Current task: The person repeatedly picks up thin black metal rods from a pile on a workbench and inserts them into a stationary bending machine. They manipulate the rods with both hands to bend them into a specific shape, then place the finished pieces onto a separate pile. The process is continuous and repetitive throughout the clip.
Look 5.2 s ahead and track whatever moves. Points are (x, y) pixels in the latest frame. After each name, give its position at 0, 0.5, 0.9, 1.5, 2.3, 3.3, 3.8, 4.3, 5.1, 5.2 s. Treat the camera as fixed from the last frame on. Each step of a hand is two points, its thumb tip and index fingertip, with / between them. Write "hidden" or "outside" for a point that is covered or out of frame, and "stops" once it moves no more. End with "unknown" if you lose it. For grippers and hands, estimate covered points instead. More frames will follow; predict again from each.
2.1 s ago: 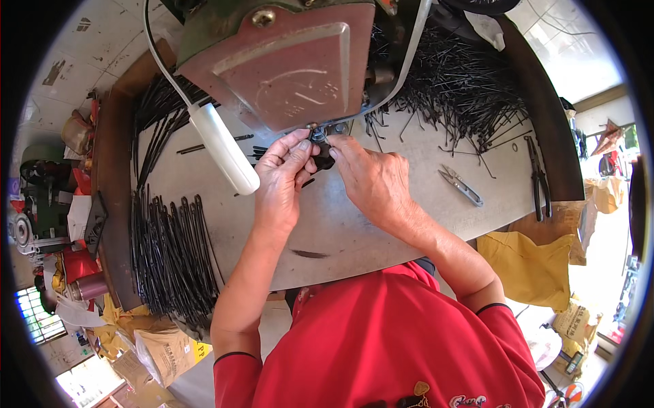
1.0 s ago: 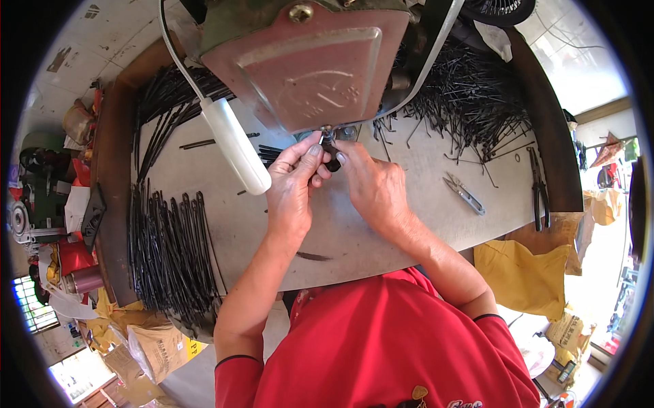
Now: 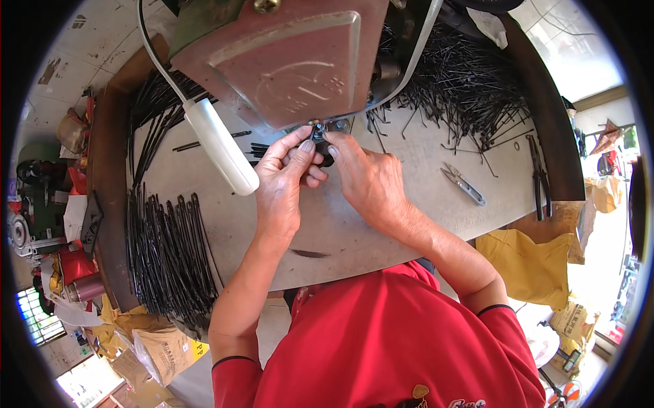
folded black metal rib: (211, 141) (211, 141) (211, 141) (206, 144) (309, 191) (316, 191) (310, 198) (296, 200) (324, 197) (322, 197)
short black metal strut: (314, 145) (311, 147) (324, 170) (350, 235) (342, 163) (337, 160) (339, 162) (345, 159) (333, 161) (336, 161)
left hand: (309, 143)/(311, 132) (306, 143)/(310, 131) (314, 156)/(317, 156) (234, 139)/(234, 128) (310, 147)/(305, 130) (314, 149)/(308, 131) (314, 145)/(311, 130) (308, 149)/(304, 139) (326, 192)/(326, 171) (326, 193)/(326, 171)
right hand: (342, 158)/(337, 137) (336, 152)/(337, 143) (349, 175)/(344, 163) (356, 235)/(343, 222) (338, 145)/(333, 147) (331, 147)/(328, 144) (333, 144)/(332, 146) (332, 138)/(332, 147) (333, 164)/(325, 149) (338, 165)/(330, 148)

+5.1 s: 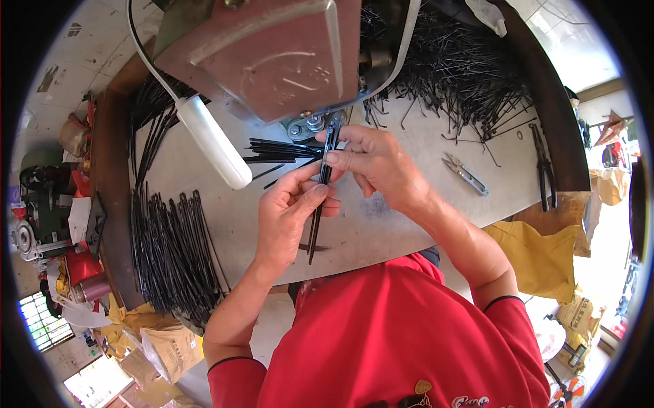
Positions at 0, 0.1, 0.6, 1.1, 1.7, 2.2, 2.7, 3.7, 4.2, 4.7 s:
folded black metal rib: (322, 190) (320, 189) (331, 181) (300, 132) (284, 132) (285, 129) (284, 131) (290, 125) (266, 148) (263, 202)
short black metal strut: (331, 153) (334, 153) (340, 161) (355, 127) (358, 126) (361, 116) (356, 118) (354, 110) hidden hidden
left hand: (324, 184)/(324, 164) (324, 185)/(325, 163) (329, 196)/(327, 170) (272, 137)/(260, 130) (274, 132)/(264, 131) (287, 127)/(278, 126) (280, 131)/(271, 131) (281, 125)/(279, 117) (240, 134)/(245, 129) (238, 146)/(243, 139)
right hand: (330, 156)/(323, 141) (336, 157)/(328, 140) (344, 165)/(339, 163) (367, 118)/(360, 124) (373, 119)/(364, 124) (375, 111)/(365, 113) (367, 111)/(359, 114) (373, 92)/(365, 102) (380, 149)/(377, 135) (506, 140)/(503, 131)

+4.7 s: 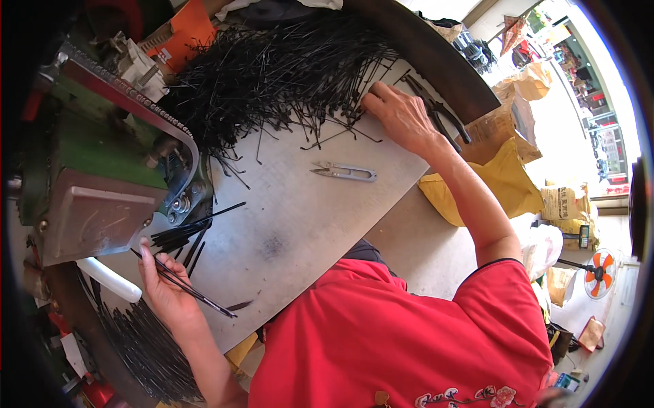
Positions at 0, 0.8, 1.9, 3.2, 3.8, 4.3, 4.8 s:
folded black metal rib: (184, 286) (202, 263) (202, 262) (216, 260) (228, 253) (220, 254) (222, 255)
long thin black rod: (374, 86) (245, 246) (243, 245) (260, 242) (258, 245) (255, 243) (251, 244)
left hand: (142, 251)/(145, 241) (179, 212)/(179, 207) (179, 209)/(179, 206) (196, 221)/(189, 225) (199, 215)/(192, 225) (189, 210)/(182, 219) (184, 214)/(176, 224)
right hand: (378, 110)/(371, 103) (194, 209)/(199, 212) (188, 205)/(189, 209) (208, 215)/(205, 219) (215, 214)/(210, 217) (204, 210)/(202, 216) (196, 212)/(194, 217)

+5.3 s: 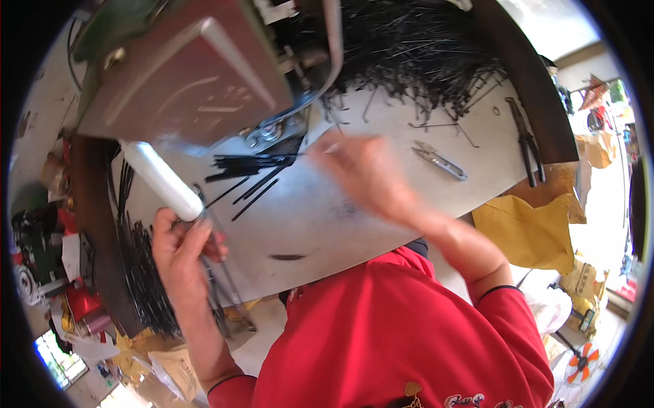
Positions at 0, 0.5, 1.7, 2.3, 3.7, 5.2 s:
short black metal strut: (255, 199) (264, 193) (270, 149) (271, 149) (273, 148) (364, 166)
short hooked black wire: hidden (380, 131) (284, 139) (284, 138) (286, 138) (335, 181)
left hand: (205, 219)/(194, 213) (252, 211)/(249, 204) (266, 149)/(262, 132) (267, 151)/(263, 132) (268, 155)/(268, 138) (136, 176)/(137, 166)
right hand: (318, 151)/(325, 154) (406, 128)/(408, 127) (304, 151)/(299, 140) (302, 151)/(296, 138) (309, 154)/(304, 142) (352, 171)/(350, 151)

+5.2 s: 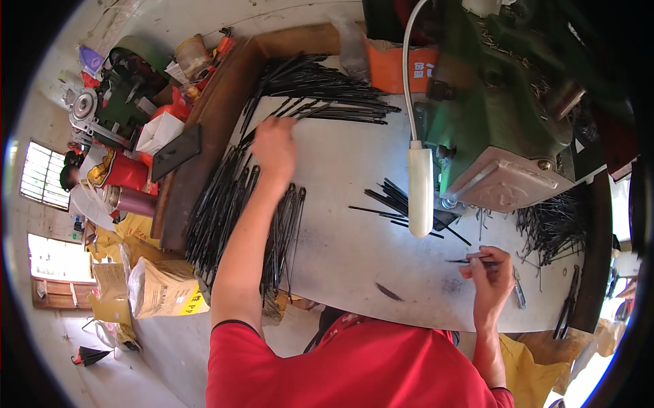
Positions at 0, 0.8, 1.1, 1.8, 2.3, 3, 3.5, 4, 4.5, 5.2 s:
short black metal strut: (480, 263) (441, 276) (447, 276) (446, 278) (440, 283) (462, 240) (455, 232) stops
short hooked black wire: (459, 261) (430, 263) (435, 260) (434, 265) (427, 268) (463, 223) (453, 212) stops
folded black metal rib: (296, 114) (325, 166) (337, 167) (336, 168) (336, 168) (404, 242) (414, 241) (413, 240) (416, 241) (418, 244)
bundle of assembled black ribs: (237, 222) (237, 222) (237, 222) (219, 209) (227, 214) stops
left hand: (293, 132)/(299, 124) (319, 170)/(325, 160) (325, 188)/(351, 177) (246, 223)/(238, 199) (304, 211)/(324, 198) (437, 217)/(437, 200) (437, 206)/(436, 192) stops
right hand: (474, 262)/(482, 248) (437, 274)/(438, 266) (441, 272)/(442, 263) (438, 274)/(440, 266) (432, 278)/(435, 269) (463, 234)/(450, 227) (458, 222)/(447, 215) (456, 223)/(447, 218) stops

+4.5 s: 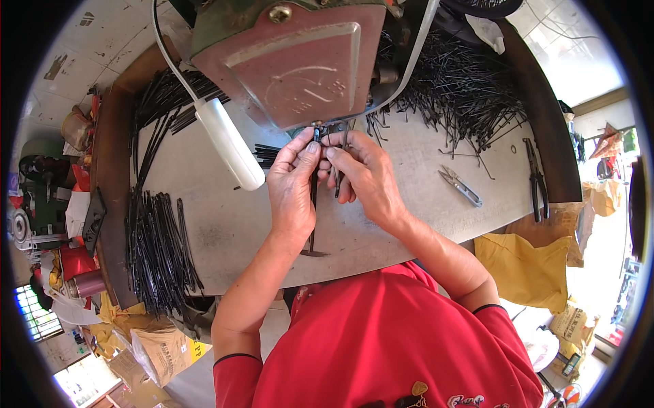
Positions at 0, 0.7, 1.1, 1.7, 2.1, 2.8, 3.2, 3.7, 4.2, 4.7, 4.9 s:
short black metal strut: (341, 161) (340, 163) (339, 163) (344, 160) (342, 161) (350, 155) (348, 157) (335, 157) (358, 128) (364, 129) (367, 131)
folded black metal rib: (314, 190) (317, 191) (317, 191) (312, 191) (311, 192) (298, 198) (301, 198) (323, 183) (298, 140) (289, 142) (288, 140)
left hand: (316, 146)/(313, 132) (316, 148)/(312, 132) (315, 148)/(312, 132) (312, 149)/(312, 133) (311, 149)/(311, 134) (311, 143)/(309, 136) (311, 154)/(308, 146) (328, 198)/(322, 177) (278, 144)/(270, 139) stops
right hand: (336, 152)/(330, 150) (333, 154)/(328, 151) (332, 154)/(328, 149) (340, 150)/(335, 151) (336, 152)/(330, 155) (335, 146)/(335, 152) (335, 143)/(335, 153) (328, 175)/(329, 161) (368, 122)/(361, 125) (375, 124)/(367, 124) (376, 126)/(368, 126)

